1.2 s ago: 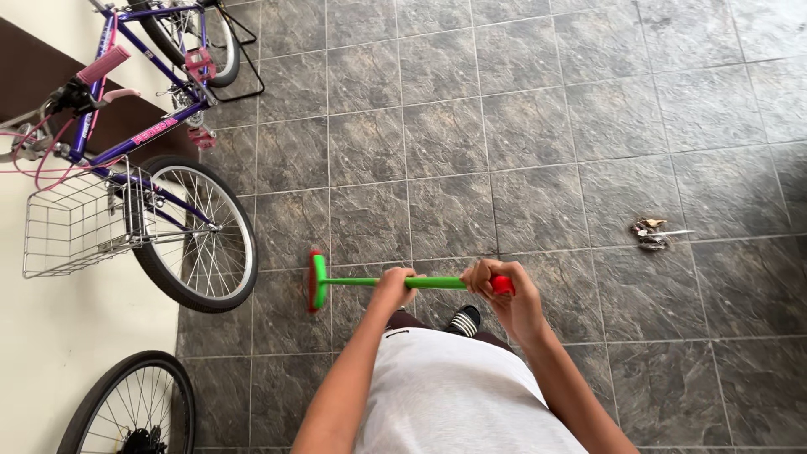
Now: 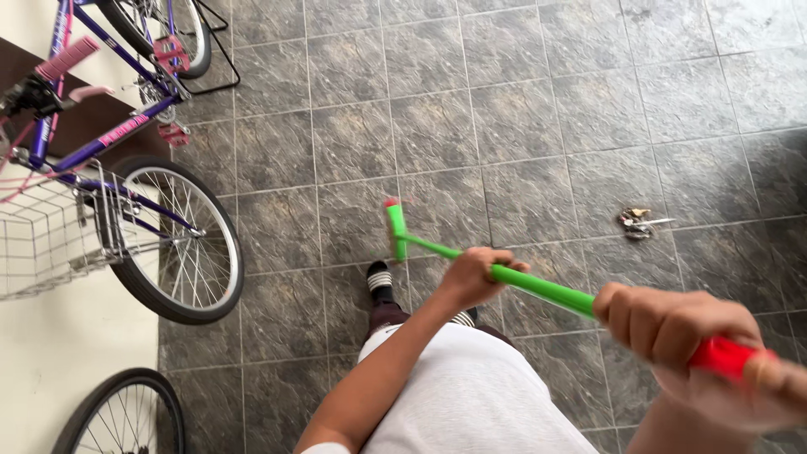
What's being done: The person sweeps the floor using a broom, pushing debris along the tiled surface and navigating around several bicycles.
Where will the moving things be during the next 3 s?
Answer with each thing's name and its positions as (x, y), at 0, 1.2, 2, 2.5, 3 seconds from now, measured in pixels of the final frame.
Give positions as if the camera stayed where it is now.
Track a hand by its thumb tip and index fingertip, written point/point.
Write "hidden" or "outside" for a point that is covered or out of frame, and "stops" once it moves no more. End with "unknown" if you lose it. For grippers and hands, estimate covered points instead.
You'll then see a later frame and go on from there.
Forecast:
green broom with red bristles: (451, 253) (365, 156) (260, 149) (375, 98) (353, 36)
left hand: (528, 268)/(504, 280) (419, 202)/(421, 209) (337, 174)/(328, 184) (432, 154)/(436, 159) (421, 94)/(413, 116)
right hand: (756, 363)/(691, 379) (276, 199)/(299, 220) (356, 104)/(344, 137) (394, 55)/(409, 94) outside/(428, 44)

